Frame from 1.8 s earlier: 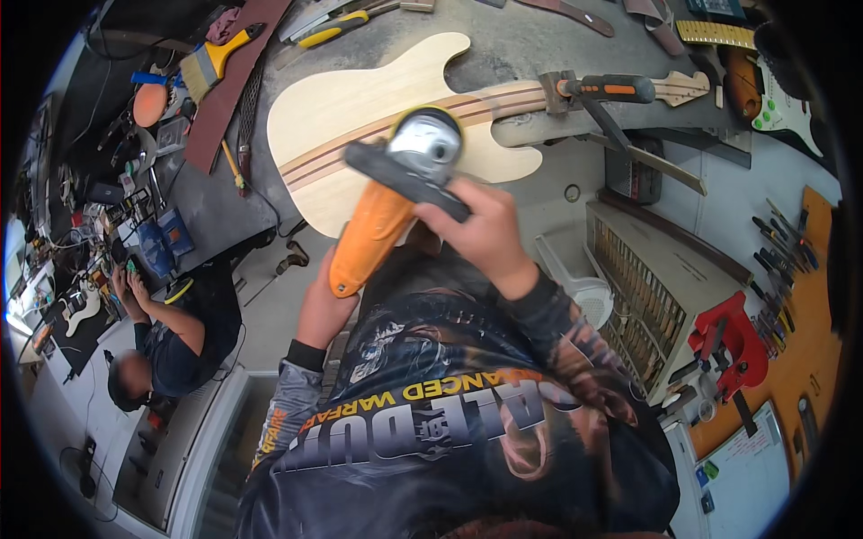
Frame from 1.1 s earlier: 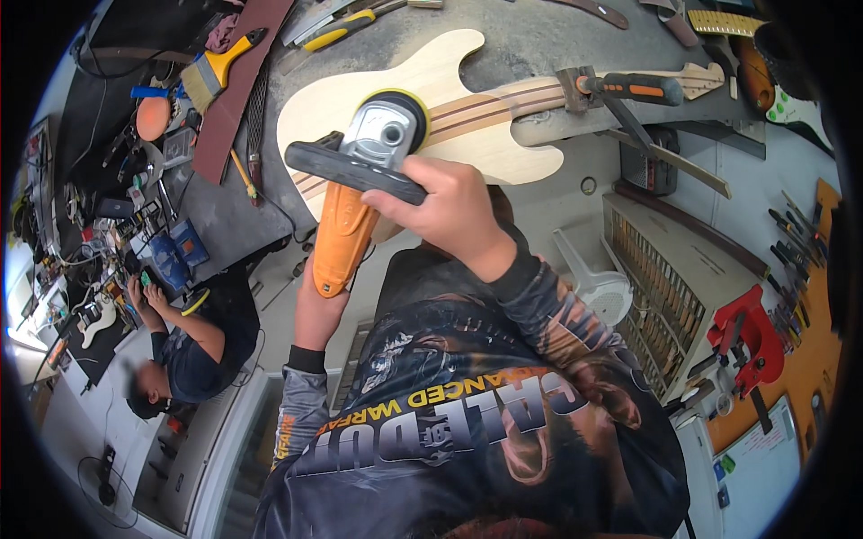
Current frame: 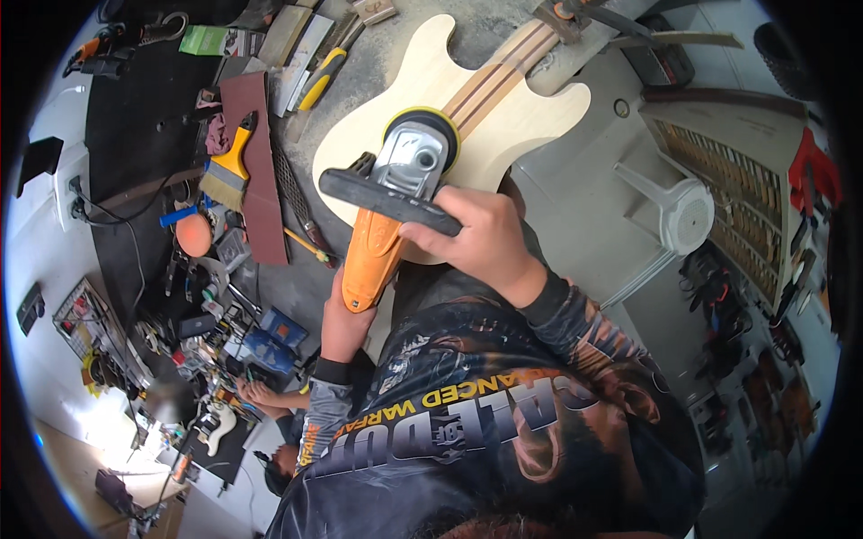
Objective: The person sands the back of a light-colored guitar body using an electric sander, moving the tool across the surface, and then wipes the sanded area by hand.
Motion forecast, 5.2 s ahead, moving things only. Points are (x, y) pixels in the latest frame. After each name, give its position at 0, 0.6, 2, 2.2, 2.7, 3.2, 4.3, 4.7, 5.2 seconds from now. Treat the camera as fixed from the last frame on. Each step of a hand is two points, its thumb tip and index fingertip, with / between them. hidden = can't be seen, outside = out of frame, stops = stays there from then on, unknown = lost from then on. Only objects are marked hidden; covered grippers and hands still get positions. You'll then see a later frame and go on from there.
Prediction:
orange electric sander: (386, 209) (387, 193) (402, 171) (378, 173) (378, 181) (353, 223) (398, 239) (393, 241) (408, 242)
left hand: (374, 294)/(352, 257) (362, 280)/(346, 240) (361, 270)/(347, 228) (349, 271)/(334, 231) (346, 273)/(334, 233) (343, 302)/(328, 270) (369, 307)/(350, 269) (381, 312)/(358, 275) (420, 317)/(393, 289)
right hand: (402, 227)/(441, 211) (402, 208)/(438, 193) (422, 182)/(457, 172) (391, 188)/(435, 177) (394, 200)/(435, 190) (356, 252)/(399, 239) (405, 260)/(431, 245) (405, 257)/(428, 240) (418, 263)/(430, 231)

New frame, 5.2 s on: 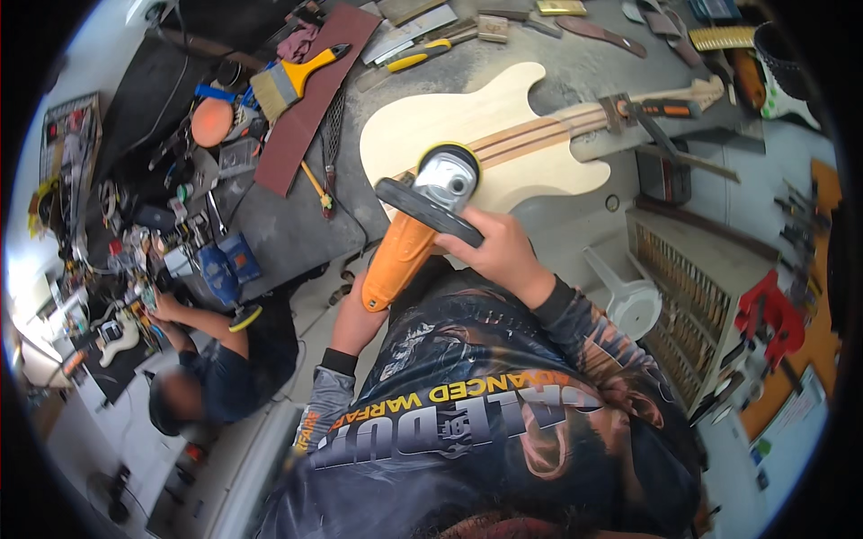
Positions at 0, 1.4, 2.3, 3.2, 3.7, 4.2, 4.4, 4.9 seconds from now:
orange electric sander: (418, 224) (459, 239) (460, 239) (457, 236) (479, 238) (466, 239) (508, 227) (471, 238)
left hand: (387, 299)/(372, 263) (503, 315)/(474, 296) (510, 312)/(490, 302) (508, 310)/(486, 298) (522, 310)/(491, 296) (508, 313)/(483, 300) (534, 305)/(499, 287) (508, 307)/(475, 296)
right hand: (437, 238)/(454, 219) (473, 238)/(491, 206) (471, 236)/(485, 203) (467, 232)/(484, 199) (496, 236)/(509, 205) (477, 237)/(490, 209) (524, 225)/(539, 202) (481, 233)/(496, 208)

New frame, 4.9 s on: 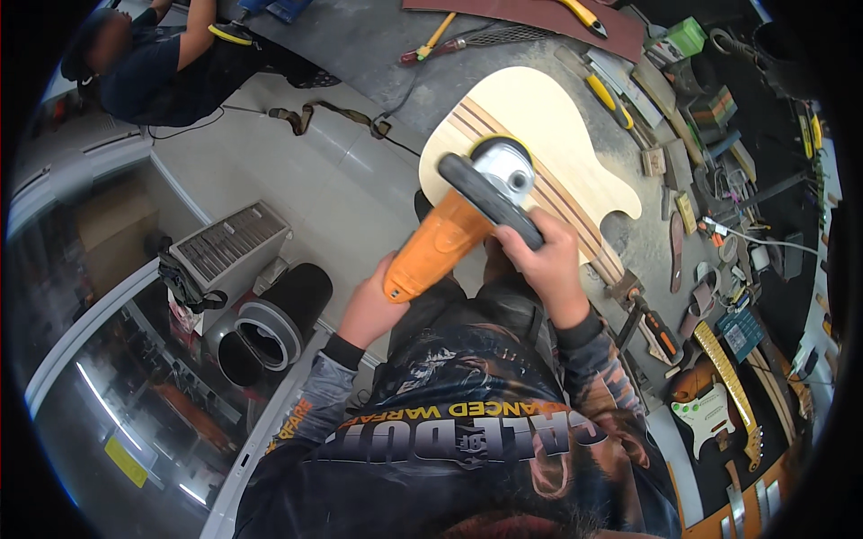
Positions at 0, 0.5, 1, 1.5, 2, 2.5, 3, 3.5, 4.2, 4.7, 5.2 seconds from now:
orange electric sander: (464, 216) (470, 212) (469, 221) (500, 218) (479, 167) (507, 149) (475, 160) (462, 219) (452, 242) (450, 209) (457, 248)
left hand: (408, 287)/(396, 248) (411, 286)/(399, 244) (408, 290)/(399, 249) (434, 283)/(424, 240) (424, 245)/(412, 207) (448, 229)/(439, 194) (425, 251)/(413, 211) (427, 302)/(410, 264) (429, 322)/(408, 285) (412, 295)/(396, 251) (410, 321)/(397, 280)
right hand: (492, 228)/(518, 229) (496, 226)/(525, 228) (493, 237)/(520, 232) (539, 229)/(564, 238) (536, 149)/(560, 162) (587, 116)/(591, 132) (540, 129)/(550, 135) (506, 210)/(533, 211) (488, 246)/(516, 231) (497, 204)/(525, 202) (489, 272)/(517, 254)

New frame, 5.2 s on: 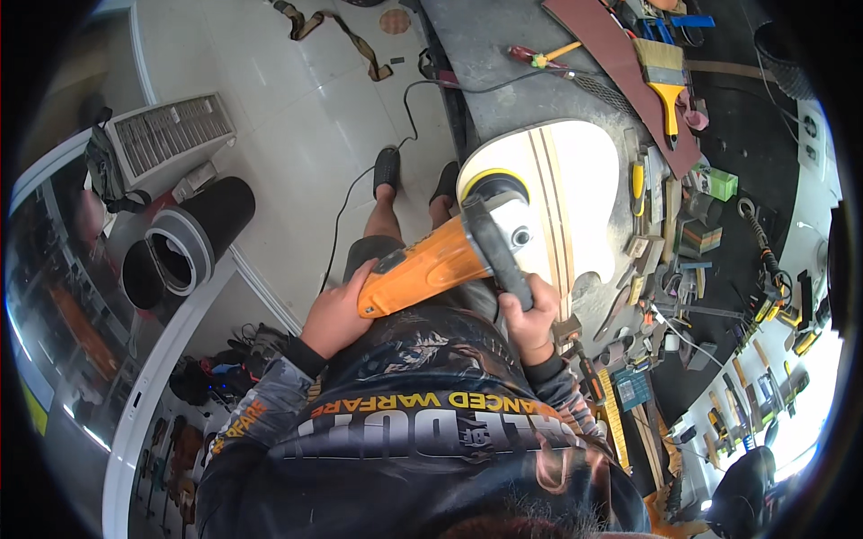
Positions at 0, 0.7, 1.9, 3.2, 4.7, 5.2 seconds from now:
orange electric sander: (456, 251) (467, 213) (491, 211) (528, 201) (453, 205) (447, 212)
left hand: (374, 303)/(372, 255) (390, 284)/(382, 233) (405, 279)/(402, 224) (422, 269)/(419, 237) (374, 292)/(371, 264) (371, 297)/(366, 271)
right hand: (489, 291)/(513, 280) (508, 247)/(532, 242) (533, 240)/(555, 239) (584, 223)/(594, 234) (497, 235)/(525, 228) (492, 242)/(523, 239)

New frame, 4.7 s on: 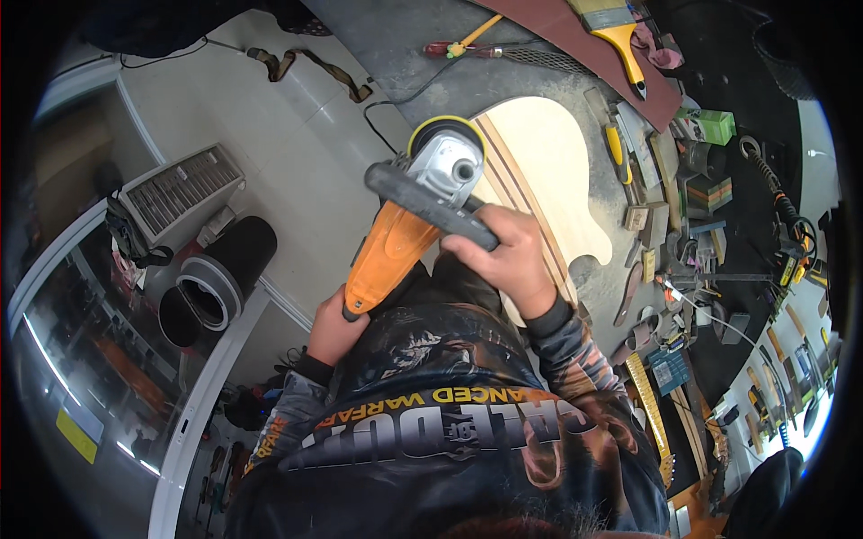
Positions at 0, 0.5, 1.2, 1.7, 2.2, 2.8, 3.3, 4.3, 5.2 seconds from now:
orange electric sander: (414, 216) (410, 223) (392, 226) (395, 219) (406, 200) (416, 208) (454, 229) (472, 249) (493, 256)
left hand: (365, 308)/(359, 282) (363, 313)/(357, 289) (359, 318)/(352, 292) (362, 310)/(354, 285) (368, 299)/(362, 275) (356, 295)/(351, 276) (362, 291)/(363, 263) (370, 281)/(382, 254) (382, 280)/(387, 253)
right hand: (447, 240)/(478, 227) (440, 248)/(477, 239) (420, 251)/(458, 239) (428, 233)/(457, 220) (440, 209)/(472, 199) (455, 234)/(487, 231) (497, 257)/(516, 257) (516, 276)/(523, 274) (536, 297)/(540, 292)

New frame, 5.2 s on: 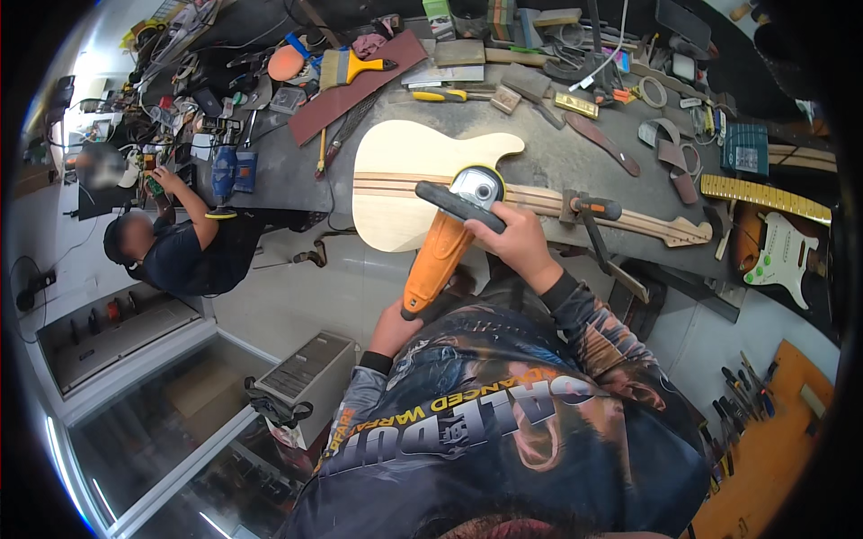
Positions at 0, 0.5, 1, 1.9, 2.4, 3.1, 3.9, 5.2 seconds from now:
orange electric sander: (450, 232) (381, 222) (359, 191) (417, 195) (358, 183) (407, 191) (459, 184) (438, 203)
left hand: (418, 315)/(413, 296) (390, 311)/(386, 300) (366, 280)/(362, 274) (393, 281)/(391, 264) (361, 274)/(360, 266) (381, 279)/(381, 269) (408, 271)/(410, 253) (396, 285)/(397, 267)
right hand: (463, 221)/(486, 217) (373, 200)/(402, 193) (349, 164)/(379, 159) (426, 172)/(451, 171) (349, 156)/(378, 150) (414, 171)/(442, 172) (478, 167)/(503, 172) (455, 187)/(479, 188)

